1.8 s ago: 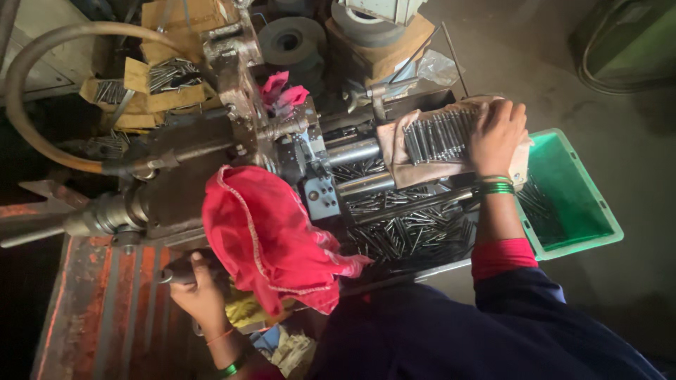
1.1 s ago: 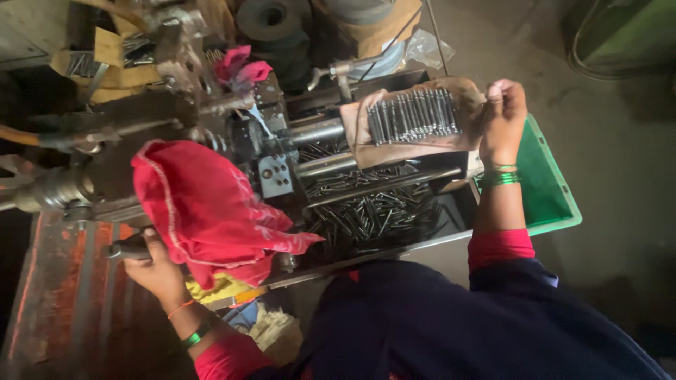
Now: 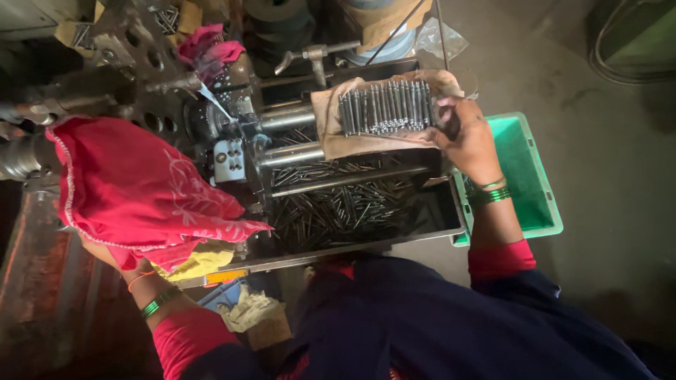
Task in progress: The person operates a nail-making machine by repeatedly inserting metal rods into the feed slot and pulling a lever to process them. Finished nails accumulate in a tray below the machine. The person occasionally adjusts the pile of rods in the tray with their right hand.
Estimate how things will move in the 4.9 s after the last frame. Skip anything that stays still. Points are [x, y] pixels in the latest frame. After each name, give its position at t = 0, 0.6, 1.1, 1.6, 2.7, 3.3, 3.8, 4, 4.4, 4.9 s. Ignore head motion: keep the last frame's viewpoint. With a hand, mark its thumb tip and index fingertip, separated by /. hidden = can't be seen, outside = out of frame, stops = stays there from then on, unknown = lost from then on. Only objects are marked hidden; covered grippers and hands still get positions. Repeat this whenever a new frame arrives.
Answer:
dark machine lever handle: [87, 222] [90, 221] [112, 218] [126, 215] stops
thin metal rod: hidden [455, 99] [380, 100] [312, 102] [285, 122] [284, 123] [284, 123] [297, 112] [284, 114] hidden
left hand: [86, 195]/[71, 180] [112, 199]/[106, 201] [131, 202]/[130, 204] [142, 200]/[144, 203] stops
right hand: [430, 134]/[442, 104] [426, 132]/[444, 97] [422, 126]/[409, 100] [303, 105]/[298, 88] [298, 121]/[284, 116] [300, 122]/[284, 116] [300, 121]/[286, 116] [293, 120]/[286, 96] [281, 116]/[282, 115] [254, 114]/[268, 117]

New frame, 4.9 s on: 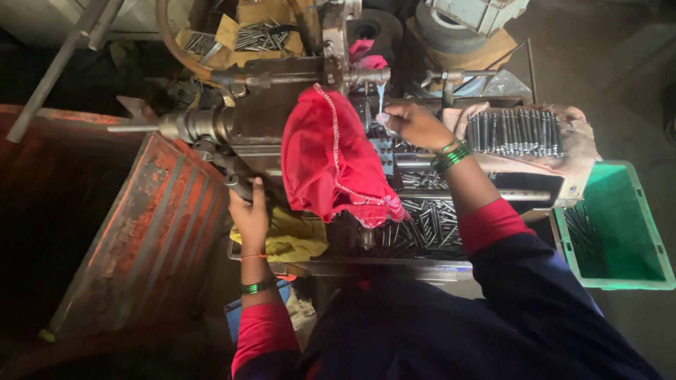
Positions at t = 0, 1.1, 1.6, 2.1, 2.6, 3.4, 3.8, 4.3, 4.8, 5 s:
right hand: [375, 118]/[382, 124] [392, 120]/[393, 121] [414, 111]/[406, 110] [410, 116]/[401, 115] [411, 119]/[402, 117] [403, 128]/[385, 118] [401, 136]/[383, 119] [402, 144]/[386, 125] stops

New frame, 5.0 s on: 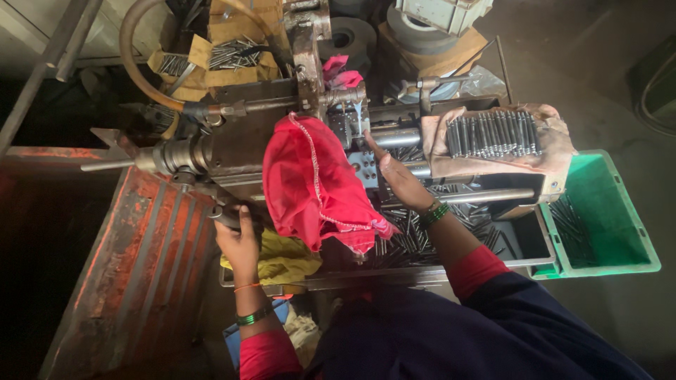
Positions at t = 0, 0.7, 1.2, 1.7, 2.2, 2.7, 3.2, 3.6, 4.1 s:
dark machine lever handle: [225, 217] [226, 217] [224, 217] [223, 216] [214, 217] [213, 217] [210, 218] [213, 216] [222, 217]
thin metal rod: hidden hidden hidden hidden hidden hidden hidden [546, 111] [411, 116]
left hand: [243, 208]/[240, 209] [244, 209]/[241, 210] [243, 209]/[239, 210] [240, 209]/[235, 209] [235, 209]/[229, 209] [233, 207]/[226, 207] [232, 207]/[225, 208] [233, 208]/[227, 208] [237, 207]/[233, 207]
right hand: [384, 158]/[368, 136] [383, 158]/[369, 136] [384, 159]/[369, 135] [384, 156]/[377, 133] [507, 124]/[507, 110] [523, 110]/[529, 110] [522, 110]/[531, 110] [531, 109]/[541, 110] [409, 120]/[401, 118]

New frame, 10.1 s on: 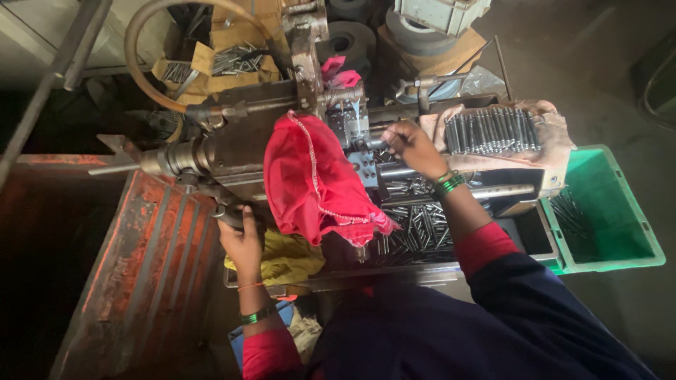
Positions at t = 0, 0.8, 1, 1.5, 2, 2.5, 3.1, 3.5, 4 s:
thin metal rod: [384, 138] hidden hidden hidden hidden [380, 127] [364, 139] hidden hidden
right hand: [381, 136]/[381, 137] [359, 136]/[367, 135] [357, 137]/[366, 139] [354, 136]/[360, 137] [364, 134]/[364, 133] [396, 119]/[389, 119] [377, 134]/[367, 131] [378, 136]/[358, 130] [385, 153]/[363, 138]

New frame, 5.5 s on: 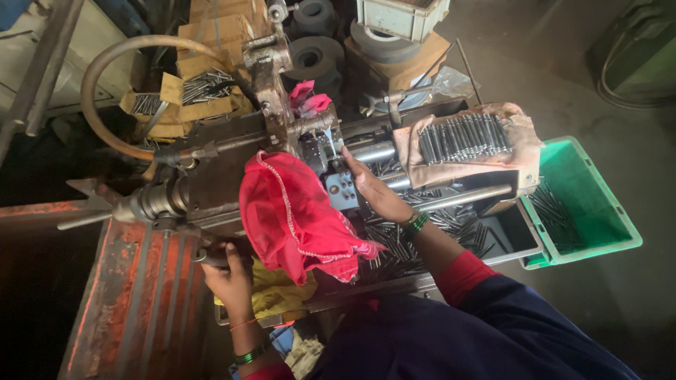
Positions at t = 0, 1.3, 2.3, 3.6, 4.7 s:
dark machine lever handle: [212, 258] [213, 260] [211, 259] [202, 260] [199, 261]
left hand: [229, 246]/[223, 245] [230, 246]/[224, 246] [229, 248]/[222, 249] [222, 246]/[215, 247] [216, 240]/[208, 243]
right hand: [360, 177]/[345, 153] [361, 178]/[343, 156] [362, 171]/[344, 154] [492, 114]/[500, 114] [513, 106]/[526, 104]

